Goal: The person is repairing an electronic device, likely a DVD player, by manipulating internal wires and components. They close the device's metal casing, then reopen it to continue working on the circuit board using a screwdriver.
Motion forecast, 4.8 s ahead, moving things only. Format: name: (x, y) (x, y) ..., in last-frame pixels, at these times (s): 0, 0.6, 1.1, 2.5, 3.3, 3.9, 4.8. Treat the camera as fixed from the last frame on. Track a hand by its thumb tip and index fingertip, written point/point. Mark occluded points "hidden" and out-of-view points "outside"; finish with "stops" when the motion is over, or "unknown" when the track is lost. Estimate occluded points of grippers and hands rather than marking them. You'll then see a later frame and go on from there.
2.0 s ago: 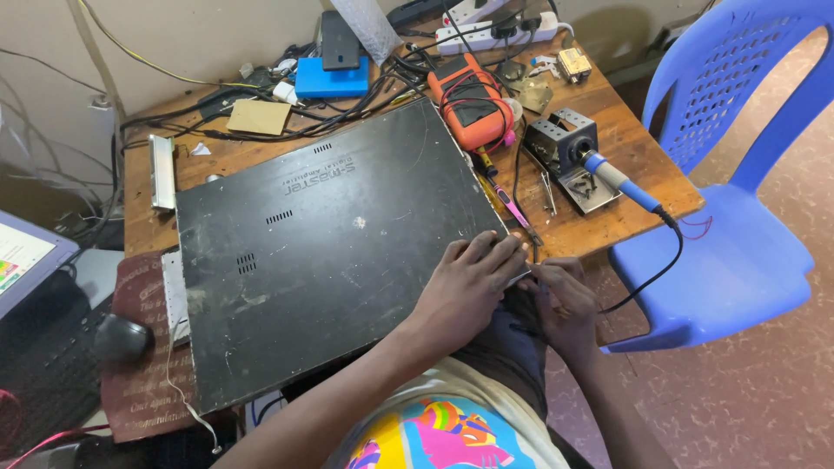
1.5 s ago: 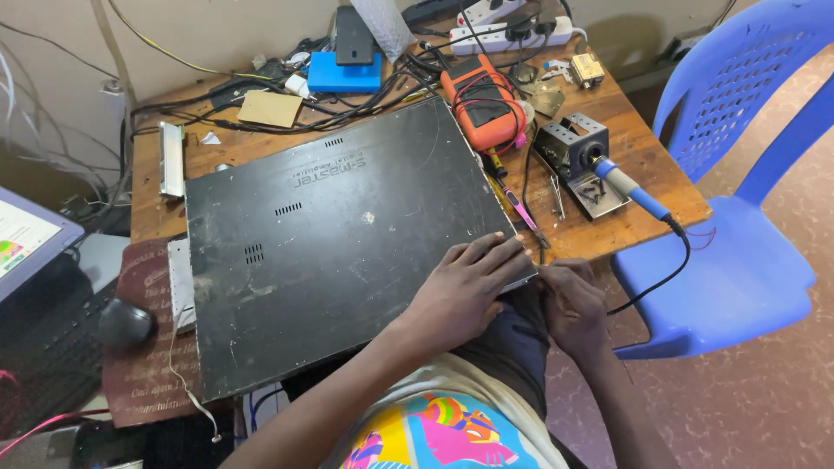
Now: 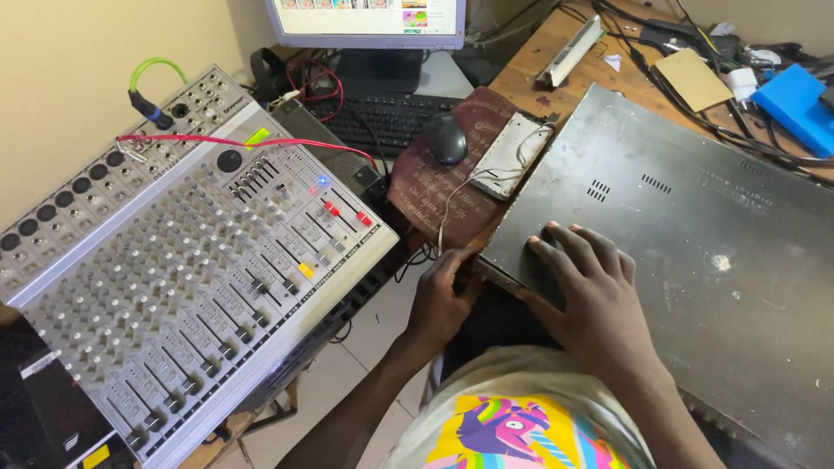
black metal cover: (697, 267) (696, 263) (701, 266) (709, 265) (726, 270) (724, 266) (718, 263)
left hand: (484, 274)/(480, 250) (466, 262)/(474, 246) (483, 276)/(476, 278) (477, 261)/(487, 242) (496, 237)/(503, 235) (577, 178)/(549, 172) (564, 169)/(543, 183)
right hand: (523, 295)/(536, 242) (517, 280)/(523, 248) (516, 278)/(521, 251) (505, 289)/(501, 251) (508, 291)/(501, 243) (613, 111)/(636, 92) (584, 95)/(611, 79)

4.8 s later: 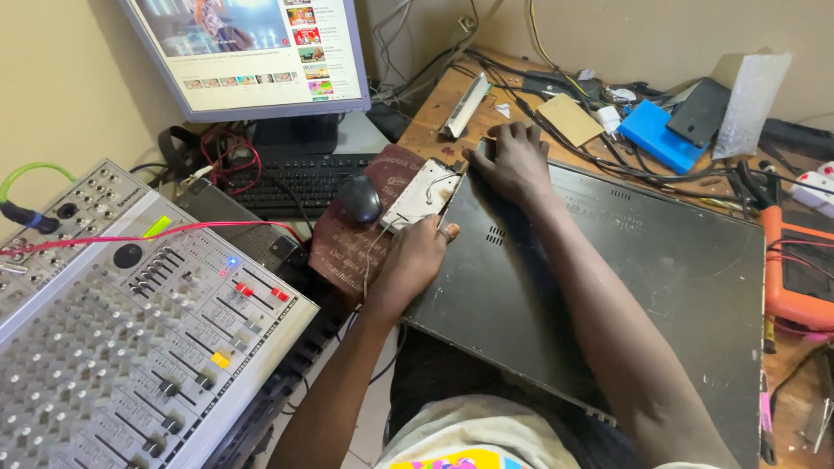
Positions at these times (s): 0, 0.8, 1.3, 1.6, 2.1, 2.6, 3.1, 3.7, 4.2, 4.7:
black metal cover: (602, 289) (593, 294) (599, 285) (597, 289) (598, 289) (600, 277) (602, 272) (591, 273) (591, 272) (603, 271)
left hand: (455, 226)/(444, 237) (453, 223)/(444, 214) (530, 390)/(523, 292) (533, 393)/(531, 311) (536, 390)/(533, 314) (535, 363)/(531, 302) (532, 358)/(541, 301) (605, 399)/(640, 335) (610, 400)/(632, 339) (621, 404)/(625, 358)
right hand: (467, 153)/(489, 136) (468, 154)/(487, 138) (515, 145)/(530, 139) (549, 151)/(549, 158) (553, 153)/(550, 160) (558, 157)/(555, 146) (558, 156)/(558, 143) (606, 247)/(607, 219) (613, 296)/(611, 265) (727, 394)/(770, 370)

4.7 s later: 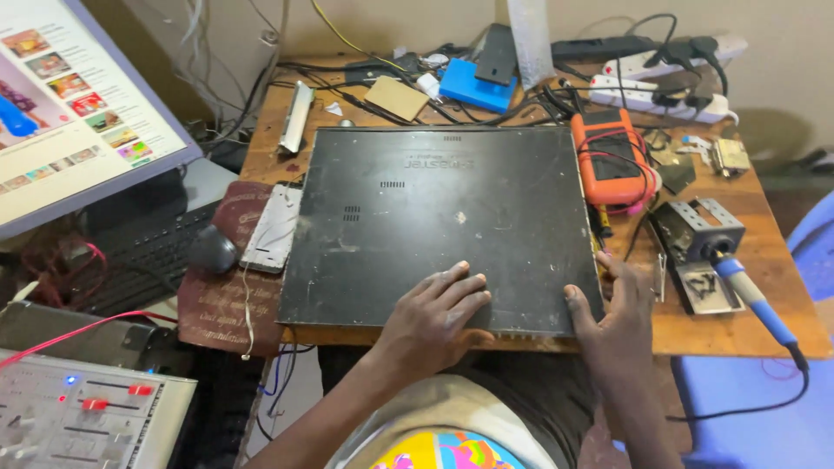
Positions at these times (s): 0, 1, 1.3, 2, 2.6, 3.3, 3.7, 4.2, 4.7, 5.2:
black metal cover: (443, 227) (442, 224) (446, 232) (445, 235) (452, 233) (423, 247) (422, 248) (436, 245) (433, 238) (450, 232)
left hand: (493, 339)/(488, 296) (499, 341)/(490, 294) (500, 339)/(492, 297) (475, 340)/(474, 294) (297, 351)/(287, 332) (287, 335)/(297, 332) (288, 338)/(297, 338) (292, 334)/(295, 329) (422, 347)/(426, 283) (560, 354)/(590, 288)
right hand: (571, 290)/(596, 255) (585, 352)/(607, 278) (591, 349)/(606, 291) (599, 353)/(612, 291) (473, 285)/(466, 254) (305, 337)/(280, 307) (298, 339)/(275, 309) (344, 343)/(318, 310) (475, 341)/(489, 290) (597, 351)/(616, 320)

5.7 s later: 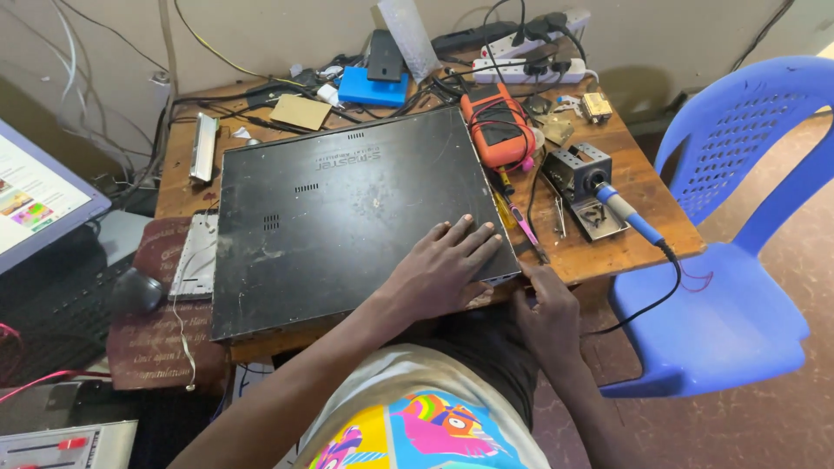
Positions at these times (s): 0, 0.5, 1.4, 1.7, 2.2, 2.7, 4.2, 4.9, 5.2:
black metal cover: (362, 219) (361, 216) (351, 210) (343, 195) (349, 203) (349, 205) outside outside outside
left hand: (489, 293)/(500, 236) (492, 277)/(499, 231) (482, 271)/(496, 241) (481, 269)/(492, 237) (251, 238)/(204, 227) (241, 239)/(199, 235) (207, 75)/(139, 20) (238, 77)/(171, 27) (239, 82)/(173, 30)
right hand: (516, 283)/(514, 261) (526, 275)/(523, 259) (468, 170)/(469, 174) (468, 164)/(472, 171) (470, 147)/(469, 160) (476, 150)/(474, 152) (423, 11)/outside (422, 0)/outside (417, 3)/outside

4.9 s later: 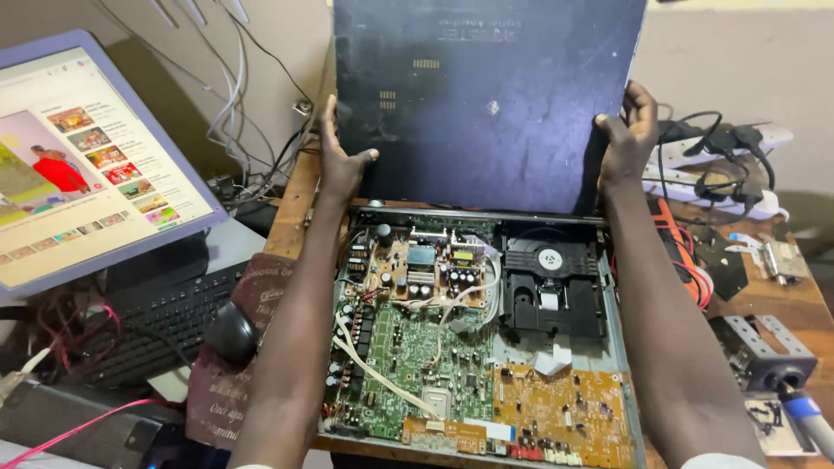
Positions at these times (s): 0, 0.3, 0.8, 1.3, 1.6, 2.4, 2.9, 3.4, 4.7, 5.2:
black metal cover: (485, 104) (486, 104) (443, 117) stops
DVD player chassis with circuit boards: (477, 332) (477, 332) (477, 332) (477, 332) (458, 346) (454, 340) stops
orange multimeter with leads: (680, 261) (680, 261) (680, 261) (680, 261) (680, 261) (680, 261) (647, 265) (652, 260) (630, 264) (630, 264)
pink and black screwdriver: hidden hidden hidden (679, 323) (679, 323) (679, 323) (677, 335) (675, 350) outside outside
left hand: (377, 149)/(330, 94) (375, 153)/(331, 96) (437, 226)/(439, 195) outside/(531, 446) outside/(523, 468) outside (623, 324)/(646, 290) (626, 310)/(651, 276) (637, 452)/(642, 454) outside
right hand: (601, 117)/(626, 82) (592, 116)/(620, 83) (551, 234)/(555, 203) (605, 410)/(601, 391) (651, 393)/(654, 374) (683, 374)/(687, 367) (673, 333)/(682, 329) (654, 363)/(691, 367) outside outside

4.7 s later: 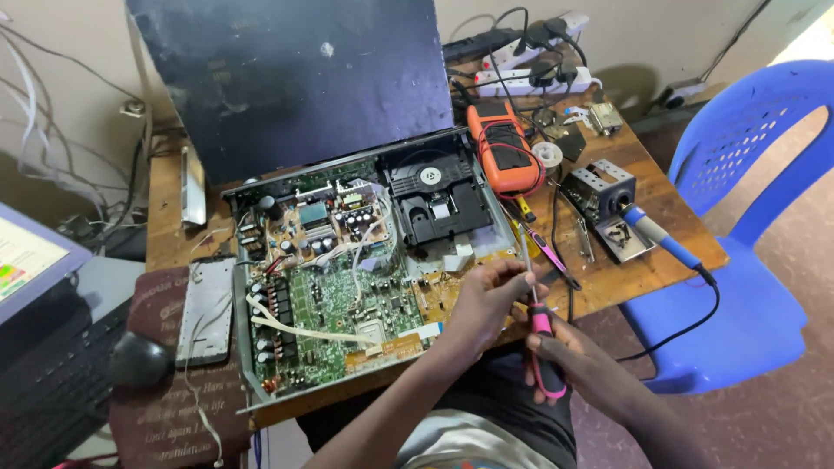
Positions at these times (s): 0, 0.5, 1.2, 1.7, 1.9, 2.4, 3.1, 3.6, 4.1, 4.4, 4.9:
pink and black screwdriver: (541, 326) (559, 396) (585, 434) (584, 422) (585, 426) (584, 395) (583, 400) (592, 410) (584, 406) (584, 400) (578, 394)
left hand: (534, 278)/(539, 279) (527, 327)/(542, 301) (568, 361)/(554, 332) (559, 341)/(548, 320) (565, 347)/(555, 326) (574, 350)/(557, 338) (568, 346)/(554, 342) (573, 362)/(562, 352) (530, 325)/(554, 301) stops
right hand: (528, 337)/(525, 346) (555, 420)/(540, 408) (583, 418)/(567, 432) (584, 408)/(566, 421) (584, 409)/(567, 423) (578, 402)/(575, 408) (578, 425)/(594, 401) (583, 412)/(590, 395) (588, 395)/(571, 401) (574, 403)/(590, 391) (574, 401)/(568, 399)

